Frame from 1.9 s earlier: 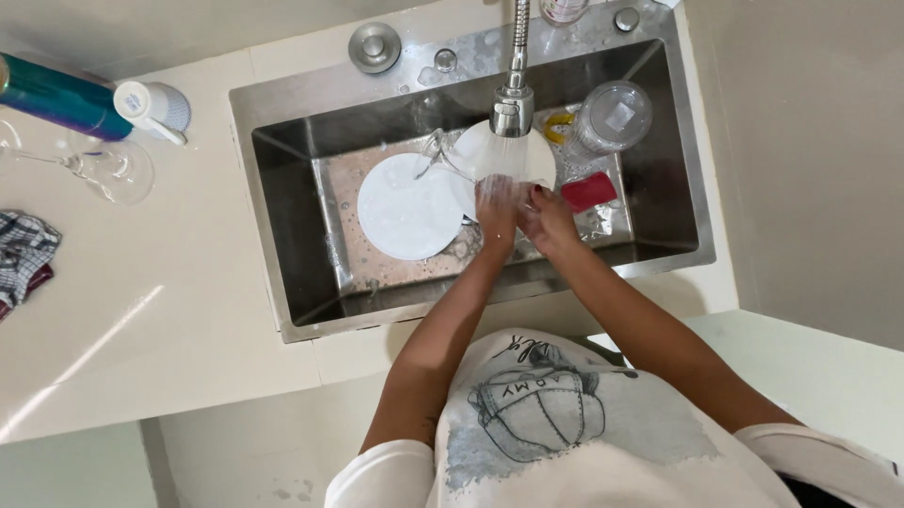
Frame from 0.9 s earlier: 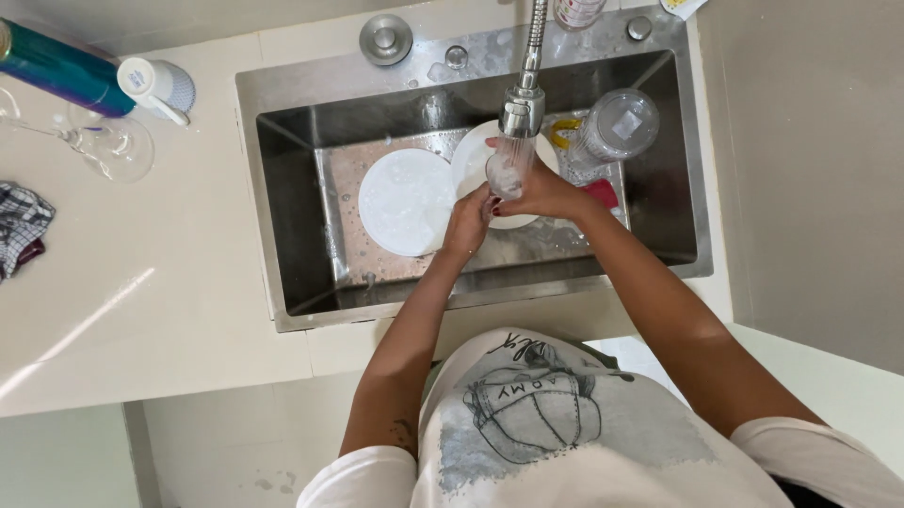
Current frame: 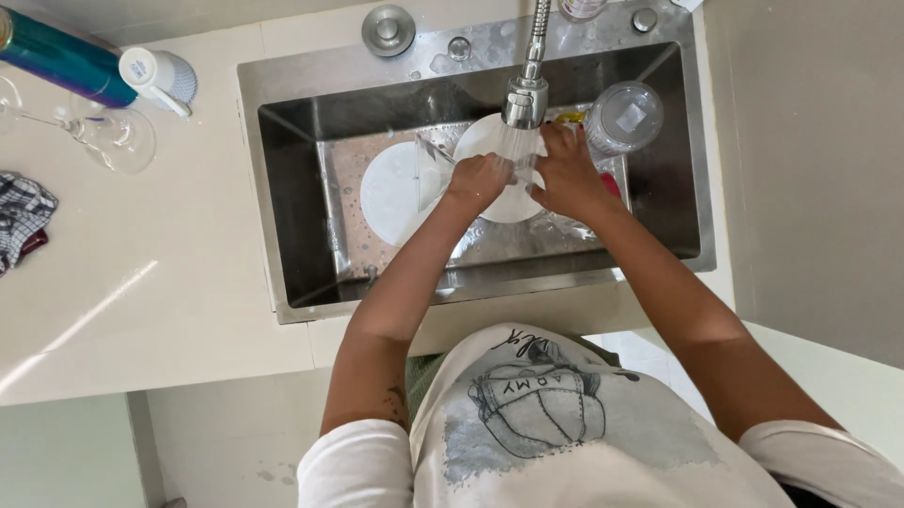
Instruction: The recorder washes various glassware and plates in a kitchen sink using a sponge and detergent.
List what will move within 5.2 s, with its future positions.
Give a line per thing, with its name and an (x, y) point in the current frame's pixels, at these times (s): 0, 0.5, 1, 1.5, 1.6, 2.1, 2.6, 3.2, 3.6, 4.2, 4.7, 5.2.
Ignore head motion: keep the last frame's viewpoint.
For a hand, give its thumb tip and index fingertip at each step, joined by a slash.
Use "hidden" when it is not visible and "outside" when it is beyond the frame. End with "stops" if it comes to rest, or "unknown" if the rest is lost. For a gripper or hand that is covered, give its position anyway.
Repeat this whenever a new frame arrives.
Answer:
clear wine glass: (469, 164) (506, 171) (506, 185) (496, 178) (499, 182) (511, 179) (511, 185) (494, 162) (483, 162) (515, 200) (470, 231) (378, 211)
left hand: (505, 176)/(502, 176) (493, 170)/(497, 156) (503, 162)/(497, 160) (497, 160)/(485, 116) (507, 164)/(509, 139) (468, 137)/(488, 138) (495, 134)/(466, 151) (485, 125)/(445, 151) (466, 138)/(432, 172) (525, 176)/(523, 169) (408, 210)/(419, 226) (322, 259)/(331, 252)
right hand: (533, 190)/(536, 165) (533, 213)/(527, 205) (509, 200)/(510, 180) (491, 217)/(490, 198) (494, 219)/(489, 197) (501, 175)/(507, 174) (500, 156)/(507, 163) (498, 183)/(504, 193) (526, 188)/(497, 177) (516, 223)/(502, 216) (477, 265)/(465, 259) (360, 247)/(350, 237)

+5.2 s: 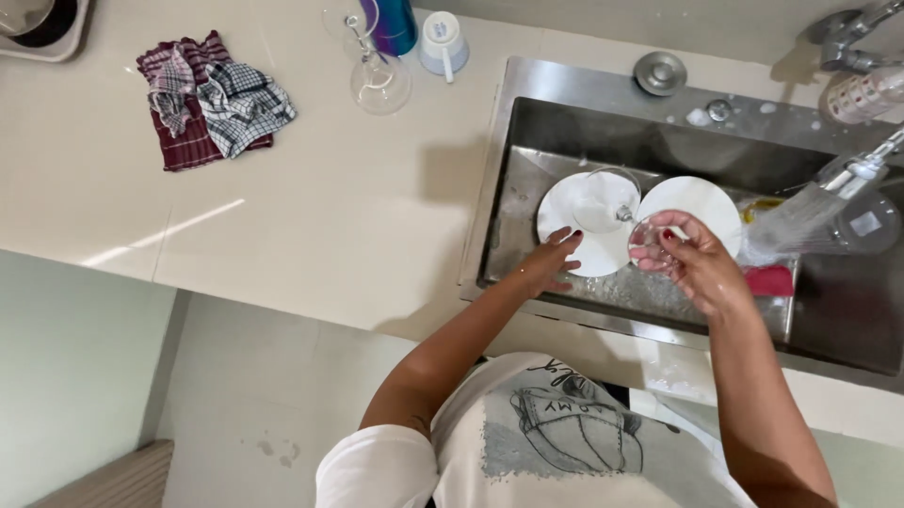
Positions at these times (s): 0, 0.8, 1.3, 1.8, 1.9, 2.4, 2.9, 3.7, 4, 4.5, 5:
clear wine glass: (623, 213) (461, 128) (459, 121) (433, 119) (448, 113) (433, 112) stops
ribbed glass pitcher with yellow handle: (836, 226) (836, 226) (836, 226) (836, 226) (836, 226) (836, 226) (768, 289) (537, 259) (551, 239) (570, 227) (566, 247)
red sponge: (767, 281) (767, 281) (767, 281) (767, 281) (767, 281) (767, 281) (742, 295) (705, 316) (687, 313) (594, 230) (597, 222)
left hand: (576, 232)/(559, 230) (456, 176)/(431, 144) (457, 170)/(433, 142) (454, 161)/(433, 128) (460, 160)/(438, 129) (586, 251)/(590, 231) (714, 296)/(711, 295) (532, 244)/(524, 242) (542, 228)/(531, 222) (571, 219)/(571, 220) (592, 243)/(582, 208)
right hand: (664, 234)/(654, 222) (462, 90)/(452, 86) (453, 80)/(443, 75) (454, 64)/(446, 65) (492, 76)/(487, 77) (809, 269)/outside (788, 305)/outside (727, 323)/(734, 317) (692, 311)/(688, 297) (600, 256)/(602, 228) (612, 242)/(618, 220)

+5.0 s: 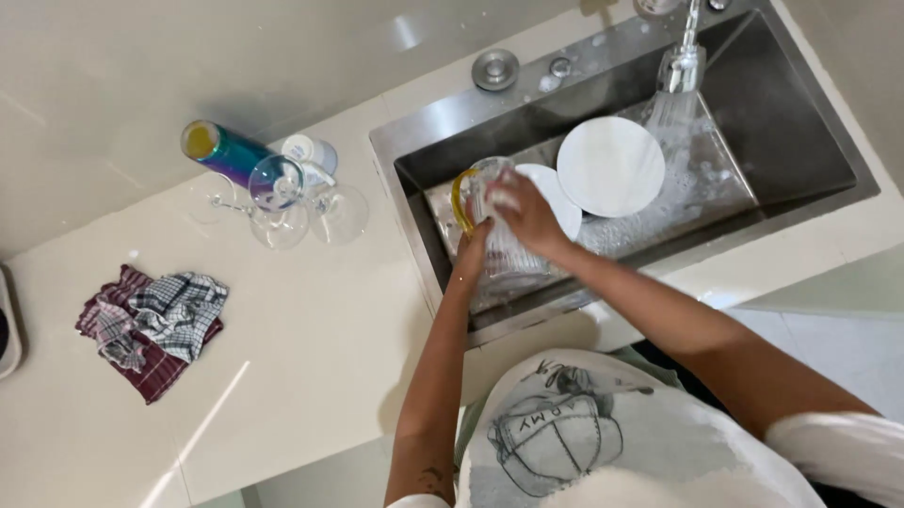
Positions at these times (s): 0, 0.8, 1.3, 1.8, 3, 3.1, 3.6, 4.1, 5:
ribbed glass pitcher with yellow handle: (501, 226) (521, 214) (489, 216) (490, 236) (499, 228) (503, 228) (522, 215) (501, 224) (509, 243)
red sponge: (501, 190) (546, 173) (508, 222) (510, 207) (524, 198) (525, 202) (498, 246) (539, 213) (539, 220)
left hand: (487, 218)/(467, 193) (488, 203)/(466, 187) (481, 193)/(502, 196) (464, 217)/(496, 209) (492, 200)/(515, 193) (493, 203)/(519, 193) (484, 192)/(521, 184) (476, 201)/(497, 190) (494, 212)/(525, 208)
right hand: (499, 207)/(490, 186) (539, 165)/(535, 162) (509, 236)/(496, 208) (501, 226)/(499, 192) (525, 226)/(516, 191) (525, 225)/(517, 200) (509, 272)/(477, 253) (538, 224)/(534, 201) (532, 232)/(526, 208)

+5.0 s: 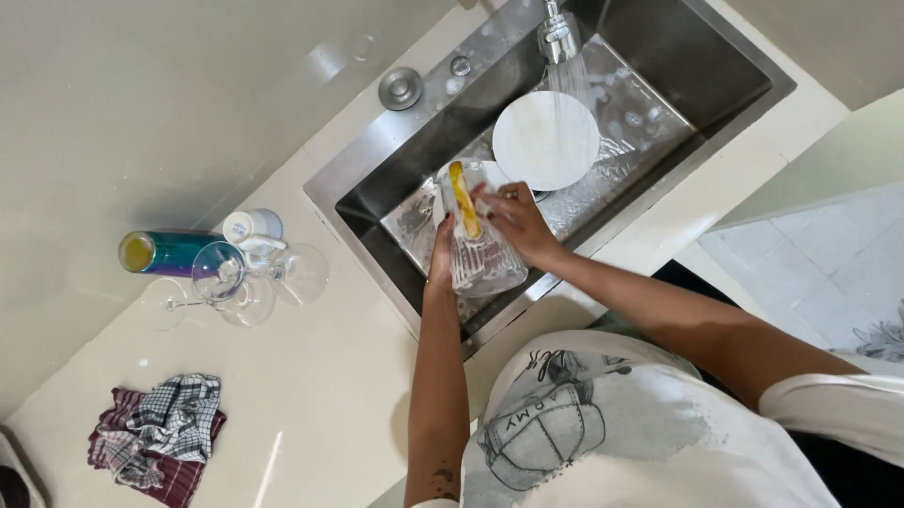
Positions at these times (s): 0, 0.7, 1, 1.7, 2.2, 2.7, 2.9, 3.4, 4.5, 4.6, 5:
ribbed glass pitcher with yellow handle: (479, 233) (471, 212) (474, 205) (482, 204) (485, 184) (478, 179) (476, 177) (483, 175) (458, 197) (462, 202) (455, 193)
red sponge: (490, 206) (463, 151) (468, 181) (579, 176) (557, 177) stops
left hand: (449, 209)/(480, 196) (437, 196)/(465, 197) (441, 208)/(448, 187) (451, 201)/(474, 190) (465, 192)/(489, 174) (471, 196)/(470, 222) (478, 202)/(448, 224) (486, 140)/(483, 131) (430, 204)/(447, 211) (432, 201)/(447, 215) (415, 206)/(437, 224)
right hand: (492, 218)/(479, 197) (458, 174)/(447, 156) (465, 208)/(451, 185) (572, 189)/(574, 167) (515, 229)/(483, 143) (486, 208)/(484, 128) (485, 201)/(485, 119) (493, 200)/(480, 121) (447, 173)/(456, 131) (453, 177)/(461, 134) (509, 191)/(527, 181)

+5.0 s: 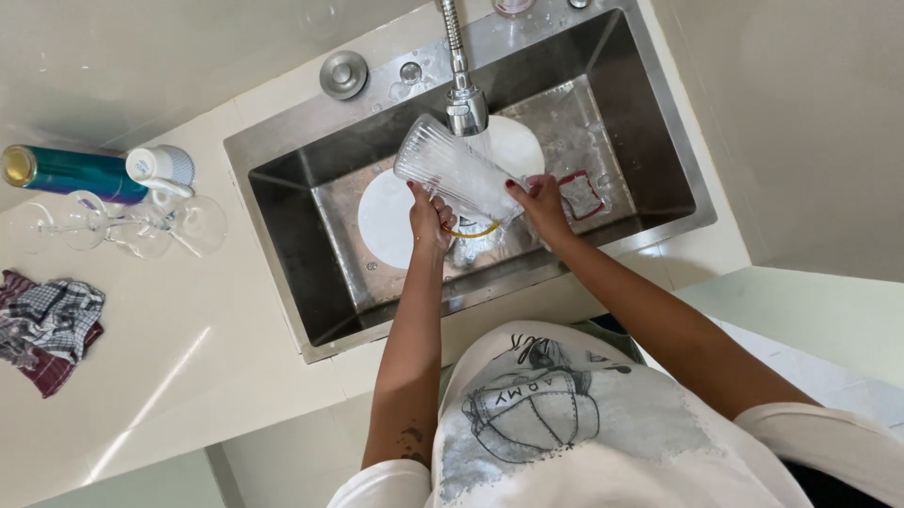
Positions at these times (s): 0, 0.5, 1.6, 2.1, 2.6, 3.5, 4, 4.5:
ribbed glass pitcher with yellow handle: (456, 174) (460, 186) (473, 205) (507, 169) (510, 159) (417, 217) (446, 216) (452, 213)
left hand: (412, 176)/(430, 201) (398, 210)/(414, 219) (427, 218)/(468, 220) (469, 136)/(464, 131) (474, 119)/(466, 116) (364, 224)/(380, 220) (391, 225)/(436, 231) (397, 219)/(448, 221)
right hand: (511, 187)/(528, 181) (475, 181)/(474, 173) (478, 154)/(494, 160) (550, 159)/(558, 174) (548, 166)/(554, 185) (455, 153)/(451, 174) (467, 190)/(460, 182) (481, 187)/(474, 179)

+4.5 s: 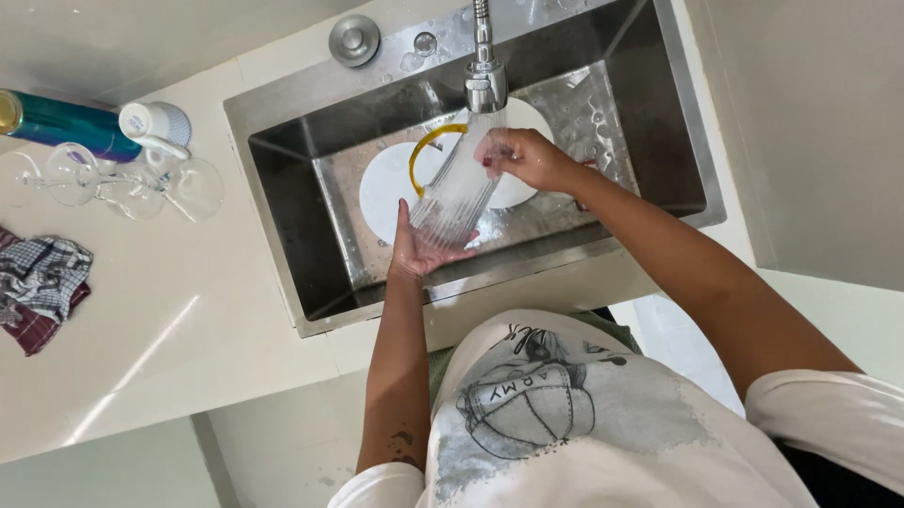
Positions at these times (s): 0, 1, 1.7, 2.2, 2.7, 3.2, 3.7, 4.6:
ribbed glass pitcher with yellow handle: (456, 195) (486, 191) (424, 213) (483, 182) (485, 176) stops
left hand: (400, 198)/(451, 203) (499, 227)/(433, 155) (453, 246)/(397, 182) (495, 223)/(471, 151) (500, 212)/(472, 145) (499, 214)/(469, 146) (502, 210)/(470, 145) (499, 214)/(480, 145)
right hand: (488, 169)/(481, 160) (516, 176)/(522, 189) (487, 193)/(483, 199) (486, 191)/(496, 154) (491, 170)/(504, 149) (487, 188)/(493, 152) (489, 187)/(497, 144) (492, 186)/(503, 150)

